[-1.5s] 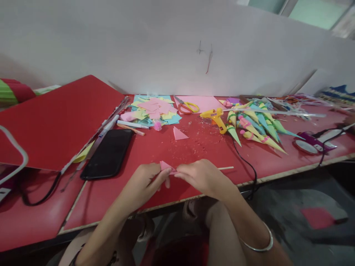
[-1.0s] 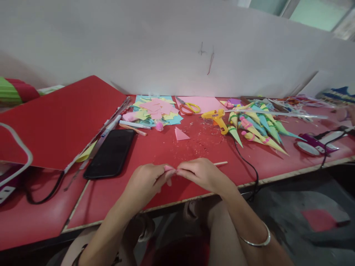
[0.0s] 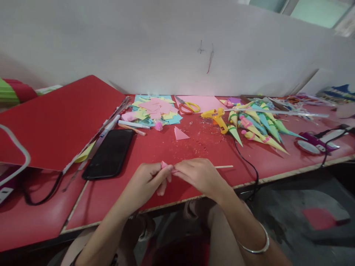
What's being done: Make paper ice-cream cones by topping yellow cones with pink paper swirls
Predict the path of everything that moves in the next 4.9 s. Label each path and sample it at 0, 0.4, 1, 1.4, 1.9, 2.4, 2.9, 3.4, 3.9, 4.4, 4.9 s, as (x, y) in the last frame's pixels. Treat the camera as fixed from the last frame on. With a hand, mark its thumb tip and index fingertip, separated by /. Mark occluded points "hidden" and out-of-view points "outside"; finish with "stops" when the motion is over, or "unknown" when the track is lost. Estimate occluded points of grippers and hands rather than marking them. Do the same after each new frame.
thin wooden stick: (219, 167) (223, 171) (218, 165) (223, 167) (224, 167) (194, 162) (208, 159) (205, 151) (214, 150) (202, 166) (196, 158)
pink paper swirl piece: (167, 168) (172, 177) (169, 169) (178, 179) (180, 186) (165, 165) (159, 141) stops
pink paper swirl piece: (180, 134) (180, 134) (180, 134) (180, 134) (180, 134) (180, 134) (180, 134) (180, 134) (190, 138) (181, 149) (169, 154)
left hand: (172, 167)/(168, 185) (178, 177)/(173, 181) (172, 165)/(165, 183) (180, 177)/(176, 182) (180, 185)/(178, 185) (167, 164)/(168, 163) (153, 155)/(144, 135) (179, 133)/(174, 124) (187, 142)/(188, 145) (176, 157)/(175, 143) (168, 159)/(168, 173)
right hand: (173, 173)/(178, 175) (177, 177)/(181, 186) (174, 171)/(174, 172) (180, 179)/(184, 189) (181, 184)/(184, 195) (183, 169)/(184, 170) (189, 157)/(191, 163) (192, 153)/(187, 152) (195, 152)/(192, 143) (191, 160)/(183, 162) (180, 163)/(175, 150)

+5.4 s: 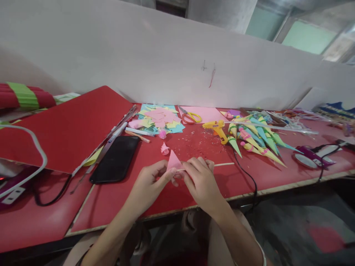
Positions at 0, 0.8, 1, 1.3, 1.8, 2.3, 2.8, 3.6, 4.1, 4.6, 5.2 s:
thin wooden stick: (217, 165) (214, 167) (214, 167) (214, 167) (217, 166) (217, 166) (217, 168) (216, 169) (223, 179) (233, 183) (223, 174)
pink paper swirl piece: (174, 163) (174, 160) (173, 161) (173, 162) (175, 164) (175, 168) (175, 174) (173, 169) (173, 171) (180, 185) (174, 170)
left hand: (176, 169)/(176, 179) (174, 166)/(176, 173) (171, 165)/(174, 171) (172, 166)/(172, 175) (172, 168)/(175, 175) (175, 171)/(179, 182) (180, 183)/(175, 183) (178, 173)/(178, 184) (176, 173)/(177, 187) (184, 188)/(179, 195) (179, 169)/(176, 190)
right hand: (182, 170)/(178, 169) (182, 170)/(178, 161) (181, 173)/(177, 163) (181, 173)/(178, 166) (183, 172)/(180, 171) (182, 175)/(181, 180) (182, 178)/(180, 182) (182, 176)/(180, 176) (180, 181)/(182, 183) (187, 186)/(192, 200) (180, 178)/(183, 182)

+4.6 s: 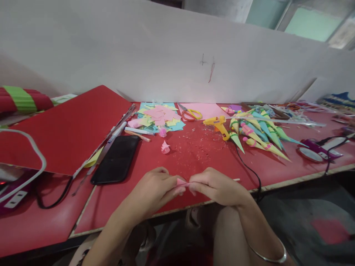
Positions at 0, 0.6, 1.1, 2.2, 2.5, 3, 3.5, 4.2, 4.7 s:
thin wooden stick: (235, 180) (224, 171) (232, 180) (229, 175) (235, 179) (236, 178) (229, 175) (212, 155) (212, 161)
pink paper swirl piece: (181, 183) (175, 169) (183, 180) (182, 177) (183, 175) (187, 179) (182, 178) (165, 155) (177, 162)
left hand: (185, 186)/(180, 193) (179, 168)/(177, 189) (184, 182)/(184, 182) (179, 177)/(180, 179) (177, 175)/(181, 175) (184, 183)/(188, 180) (180, 178)/(184, 177) (162, 159)/(165, 153) (172, 167)/(175, 161)
right hand: (188, 184)/(194, 198) (181, 176)/(184, 180) (185, 180)/(188, 191) (184, 178)/(188, 185) (184, 176)/(187, 186) (188, 181)/(186, 192) (185, 179)/(179, 185) (208, 156)/(200, 147) (184, 160)/(182, 151)

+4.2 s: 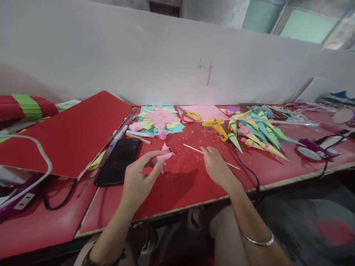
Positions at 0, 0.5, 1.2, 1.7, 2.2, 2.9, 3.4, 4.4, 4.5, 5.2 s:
pink paper swirl piece: (165, 149) (165, 149) (165, 149) (165, 149) (165, 149) (165, 149) (165, 149) (165, 160) (167, 164) (177, 172)
pink paper swirl piece: (165, 157) (177, 163) (182, 168) (178, 162) (177, 164) (177, 166) (180, 164) (188, 158) stops
left hand: (162, 161)/(165, 155) (172, 168)/(175, 163) (177, 167)/(183, 170) (178, 165)/(179, 160) (175, 168)/(178, 157) (160, 159)/(163, 158) (160, 157)/(160, 153) (169, 163)/(164, 164) (170, 167)/(164, 168) (177, 181)/(176, 171)
right hand: (207, 157)/(199, 148) (183, 162)/(181, 152) (186, 171)/(184, 162) (187, 167)/(185, 163) (188, 167)/(185, 168) (188, 167)/(185, 167) (191, 164)/(187, 166) (193, 161)/(189, 157) (188, 165)/(185, 159) (181, 175)/(178, 176)

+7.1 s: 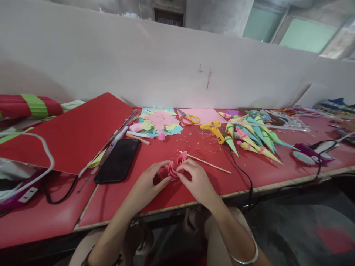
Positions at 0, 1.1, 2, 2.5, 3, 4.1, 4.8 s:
pink paper swirl piece: (172, 171) (169, 175) (171, 174) (172, 172) (172, 170) (162, 163) (164, 163)
yellow hot glue gun: (213, 129) (213, 129) (213, 129) (213, 129) (212, 127) (207, 134) (188, 148)
left hand: (170, 176)/(171, 165) (164, 176)/(165, 181) (162, 174)/(160, 184) (163, 174)/(163, 183) (163, 172)/(162, 181) (154, 166)/(154, 178) (156, 167)/(155, 179)
right hand: (179, 173)/(175, 175) (174, 176)/(173, 180) (193, 163)/(190, 168) (223, 149)/(220, 152) (215, 138)/(217, 132) (198, 147)/(208, 144) (188, 157)/(192, 154)

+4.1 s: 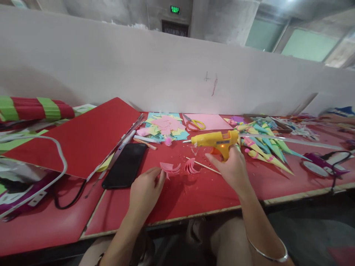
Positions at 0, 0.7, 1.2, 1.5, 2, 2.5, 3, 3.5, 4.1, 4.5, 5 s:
yellow hot glue gun: (217, 141) (198, 155) (197, 155) (197, 155) (197, 154) (197, 154) (197, 154) (196, 155) (196, 154) (213, 146) (226, 143)
right hand: (207, 153)/(218, 150) (197, 164)/(201, 160) (199, 163)/(201, 158) (200, 163)/(201, 159) (201, 163)/(201, 159) (201, 164)/(201, 160) (203, 164)/(202, 160) (203, 164)/(203, 161) (204, 164)/(202, 157) (213, 156)/(216, 153) (228, 154)/(227, 147)

